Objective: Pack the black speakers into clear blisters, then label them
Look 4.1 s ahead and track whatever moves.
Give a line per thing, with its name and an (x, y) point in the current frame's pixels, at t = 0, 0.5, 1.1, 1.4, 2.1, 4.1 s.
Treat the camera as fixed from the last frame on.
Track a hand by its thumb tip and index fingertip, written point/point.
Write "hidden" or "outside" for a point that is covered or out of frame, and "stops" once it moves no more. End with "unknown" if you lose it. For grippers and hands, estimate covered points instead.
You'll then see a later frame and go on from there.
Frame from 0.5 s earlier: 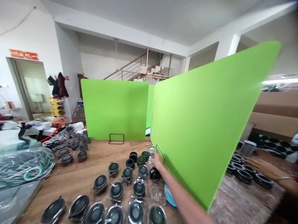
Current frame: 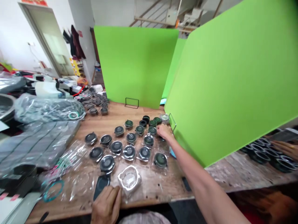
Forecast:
clear plastic blister: (129, 178) (132, 178) (122, 186) (125, 171) stops
clear plastic blister: hidden (164, 137) (146, 187) (142, 184) (143, 178) (144, 169)
round black speaker: (169, 133) (169, 133) (169, 133) (169, 133) (169, 133) (153, 169)
blue and white cloth: (173, 152) (173, 152) (173, 152) (173, 152) (178, 157) (159, 179)
left hand: (119, 192)/(122, 190) (133, 187)/(129, 170) (123, 194)/(118, 176) (139, 201)/(135, 179) (139, 188)/(138, 174) (149, 167)/(148, 167)
right hand: (157, 130)/(159, 129) (160, 134)/(160, 134) (160, 177)/(160, 186) (157, 179)/(157, 188) (182, 155)/(181, 155) (159, 190)/(156, 186)

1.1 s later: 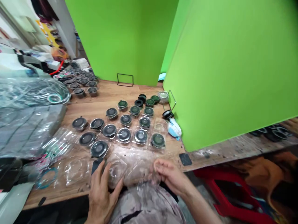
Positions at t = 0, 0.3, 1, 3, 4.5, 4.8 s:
clear plastic blister: (116, 171) (119, 158) (118, 156) stops
clear plastic blister: (142, 171) (138, 167) (139, 160) (139, 152) stops
clear plastic blister: (160, 126) (160, 126) (160, 126) (160, 126) (161, 158) (155, 145)
round black speaker: (168, 114) (168, 114) (168, 114) (148, 156) (117, 155) (117, 154)
blue and white cloth: (175, 129) (175, 129) (177, 137) (156, 165) (180, 151) (180, 151)
left hand: (120, 176)/(112, 162) (135, 181)/(130, 163) (135, 169)/(134, 157) (144, 154)/(144, 152) (141, 163)/(142, 160) (138, 158)/(141, 152)
right hand: (157, 162)/(157, 169) (153, 162)/(154, 169) (182, 135)/(180, 136) (156, 177)/(152, 173) (174, 174)/(168, 174) (165, 154)/(158, 153)

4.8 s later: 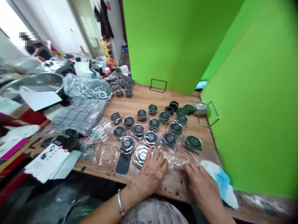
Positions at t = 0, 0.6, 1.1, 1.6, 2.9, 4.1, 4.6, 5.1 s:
clear plastic blister: (184, 160) (190, 161) stops
clear plastic blister: hidden (100, 131) (92, 131) (135, 194) (125, 167) hidden hidden (124, 162)
round black speaker: (169, 110) (169, 110) (169, 110) (169, 110) (169, 110) (169, 110) (170, 104) hidden
left hand: (164, 167)/(167, 162) (108, 134)/(99, 124) (100, 134)/(86, 123) (131, 216)/(131, 176) (124, 178)/(119, 163) unknown
right hand: (196, 175)/(186, 170) (190, 180)/(187, 166) (191, 184)/(193, 171) (142, 219)/(139, 192) (142, 176)/(139, 167) (148, 114)/(152, 109) (165, 103)/(167, 101) unknown

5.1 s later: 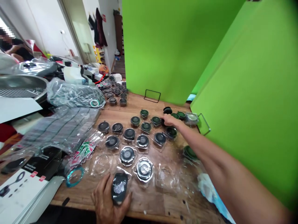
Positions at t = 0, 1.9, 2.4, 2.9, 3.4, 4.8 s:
blue and white cloth: (212, 194) (221, 195) (222, 187) stops
clear plastic blister: (121, 187) (123, 189) (123, 189) (126, 176) (122, 179) (122, 179)
round black speaker: hidden outside (119, 183) (125, 176) (122, 178) (122, 178)
left hand: (126, 188)/(113, 175) outside/(185, 217) (124, 188)/(116, 167) (135, 179)/(126, 159) (163, 202)/(169, 192) unknown

